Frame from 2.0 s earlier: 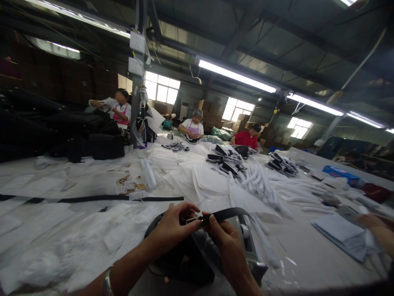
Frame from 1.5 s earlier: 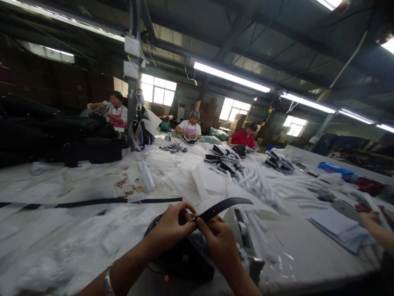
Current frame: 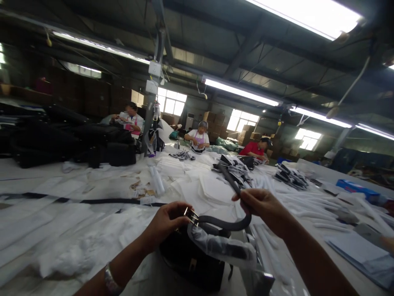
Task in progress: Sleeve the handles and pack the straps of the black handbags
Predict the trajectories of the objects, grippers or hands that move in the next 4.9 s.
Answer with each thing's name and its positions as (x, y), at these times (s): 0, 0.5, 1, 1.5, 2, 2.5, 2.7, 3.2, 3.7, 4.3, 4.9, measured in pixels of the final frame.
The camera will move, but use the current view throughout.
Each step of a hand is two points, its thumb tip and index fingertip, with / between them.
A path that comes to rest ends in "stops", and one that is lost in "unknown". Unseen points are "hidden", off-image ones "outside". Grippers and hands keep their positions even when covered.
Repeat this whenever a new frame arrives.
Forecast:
black handbag: (192, 259) (193, 261) (195, 259) (192, 255) (192, 249) (187, 246) (198, 253) (210, 279) (209, 289) outside outside
black handbag strap with buckle: (225, 224) (207, 222) (194, 213) (179, 214) (181, 206) (192, 211) (203, 219) (215, 227) (212, 234) (201, 248) (198, 194)
left hand: (191, 220)/(193, 208) (192, 222)/(193, 210) (190, 215)/(193, 202) (153, 212)/(152, 211) (160, 213)/(163, 202) (186, 210)/(189, 209) (196, 221)/(198, 221) (214, 236)/(217, 231) (196, 265)/(197, 235) (188, 255)/(185, 238) (220, 250)/(216, 246)
right hand: (239, 192)/(232, 201) (215, 216)/(223, 236) (190, 223)/(187, 200) (195, 220)/(193, 212) (194, 214)/(184, 205) (208, 242)/(196, 244) (227, 209)/(217, 212) (224, 219)/(211, 216) (224, 223)/(214, 220) (207, 264)/(202, 240) (202, 204)/(191, 201)

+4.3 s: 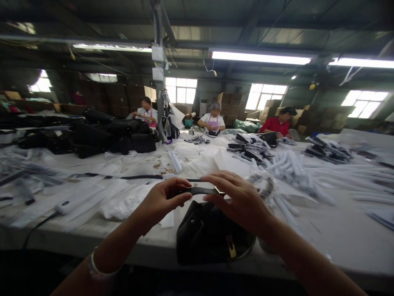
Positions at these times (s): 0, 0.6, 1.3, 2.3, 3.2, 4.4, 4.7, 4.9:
black handbag: (214, 234) (217, 240) (214, 229) (213, 236) (211, 238) (209, 241) (212, 225) (212, 224)
black handbag strap with buckle: (203, 191) (200, 154) (230, 169) (211, 203) (201, 211) (199, 207) (185, 214) (179, 213)
left hand: (193, 195)/(191, 187) (223, 197)/(221, 197) (202, 204)/(201, 193) (206, 212)/(204, 201) (207, 217)/(205, 206) (194, 210)/(189, 211) (164, 226)/(161, 224) (154, 235)/(152, 237)
right hand: (206, 198)/(202, 184) (202, 159)/(195, 161) (255, 117)/(238, 121) (224, 188)/(230, 194) (206, 204)/(216, 212) (200, 213)/(200, 208) (208, 205)/(205, 198) (204, 197)/(195, 190)

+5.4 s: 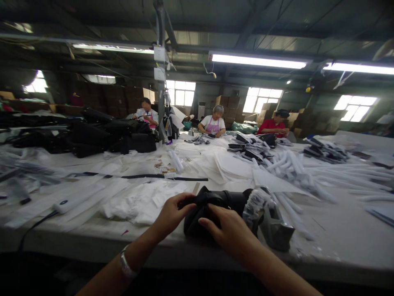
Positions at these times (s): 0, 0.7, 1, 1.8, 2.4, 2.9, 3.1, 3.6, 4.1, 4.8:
black handbag: (217, 213) (223, 218) (224, 220) stops
black handbag strap with buckle: (212, 198) (209, 196) (216, 202) (216, 202) (216, 202) (217, 203) (220, 203) (220, 203) (222, 203) (227, 202)
left hand: (197, 204)/(198, 197) (203, 204)/(204, 199) (210, 211)/(209, 205) (209, 210)/(210, 207) (210, 212)/(208, 209) (212, 214)/(210, 213) (213, 214)/(210, 214) (210, 214)/(210, 212) (214, 215)/(211, 215) (213, 209)/(216, 200)
right hand: (202, 217)/(202, 211) (217, 205)/(208, 202) (214, 210)/(211, 209) (213, 213)/(212, 210) (215, 213)/(215, 211) (216, 213)/(216, 212) (217, 214)/(216, 210) (216, 214)/(215, 214) (217, 217)/(216, 216) (229, 228)/(227, 210)

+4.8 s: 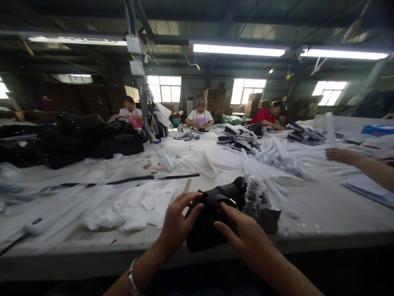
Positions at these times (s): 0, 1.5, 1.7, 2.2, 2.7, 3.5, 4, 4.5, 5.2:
black handbag: (214, 215) (234, 234) (232, 233) (231, 235) (233, 228) (235, 230) (230, 226) (230, 225) (224, 225)
black handbag strap with buckle: (214, 197) (235, 185) (234, 184) (236, 177) (229, 175) (228, 174) (221, 180) (220, 178) (216, 185)
left hand: (200, 205)/(203, 196) (238, 189)/(234, 193) (236, 185)/(231, 193) (233, 187)/(225, 177) (231, 182)/(228, 181) (238, 183)/(237, 184) (228, 190)/(229, 186) (227, 170)/(233, 180) (212, 199)/(215, 193)
right hand: (217, 223)/(216, 204) (261, 162)/(245, 161) (258, 166)/(238, 163) (243, 181)/(226, 176) (208, 206)/(205, 190) (223, 193)/(213, 197) (211, 203)/(205, 203) (208, 201)/(204, 204) (230, 193)/(228, 179)

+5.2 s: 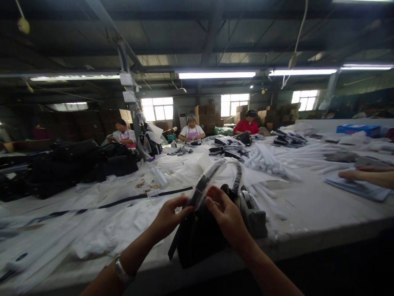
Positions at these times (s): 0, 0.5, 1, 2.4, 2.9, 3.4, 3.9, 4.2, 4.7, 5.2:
black handbag: (206, 229) (210, 230) (207, 222) (195, 208) (200, 209) (202, 212) (203, 209) stops
black handbag strap with buckle: (198, 193) (195, 183) (198, 170) (199, 193) (204, 191) (202, 193) (201, 193) stops
small translucent plastic sleeve: hidden hidden hidden (151, 221) (158, 228) (158, 227) (159, 227) (159, 213) (152, 225) (153, 214)
left hand: (195, 206)/(198, 200) (194, 184)/(201, 191) (181, 172)/(185, 181) (183, 244)/(187, 251) (159, 229)/(166, 232) (160, 229)/(162, 233) (160, 229)/(161, 232) (162, 216)/(162, 215) (161, 220)/(159, 213) (157, 201)/(159, 201)
right hand: (208, 198)/(209, 186) (201, 178)/(196, 182) (226, 173)/(222, 172) (183, 228)/(183, 232) (187, 231)/(188, 237) (188, 232)/(187, 234) (185, 239)/(184, 240) (183, 239)/(182, 235) (175, 237)/(172, 253) (176, 240)/(178, 258)

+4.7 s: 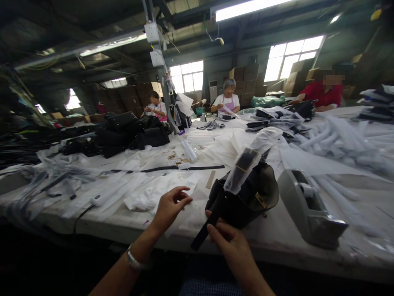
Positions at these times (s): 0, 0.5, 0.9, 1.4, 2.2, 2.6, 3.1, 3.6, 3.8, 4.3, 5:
black handbag strap with buckle: (237, 179) (238, 180) (237, 179) (236, 179) (236, 181) (246, 182) (243, 181) (247, 183) (245, 180) (238, 177) (234, 174)
small translucent plastic sleeve: (184, 202) (185, 190) (182, 197) (192, 203) (184, 264) (178, 250) (175, 254) (197, 247) (211, 223) (212, 221) (218, 203)
left hand: (192, 198)/(190, 190) (188, 177)/(190, 177) (182, 181)/(180, 181) (186, 187)/(189, 185) (199, 228)/(201, 229) (192, 236)/(188, 234) (188, 244)/(186, 240) (210, 217)/(213, 219) (220, 201)/(222, 203) (214, 203)/(215, 203) (214, 211)/(220, 207)
right hand: (209, 225)/(205, 237) (210, 226)/(211, 243) (208, 225)/(210, 242) (208, 225)/(205, 236) (206, 227)/(207, 242) (209, 226)/(212, 245) (206, 223)/(210, 243) (221, 222)/(217, 238) (221, 219)/(217, 219) (222, 207)/(217, 209) (223, 200)/(216, 213)

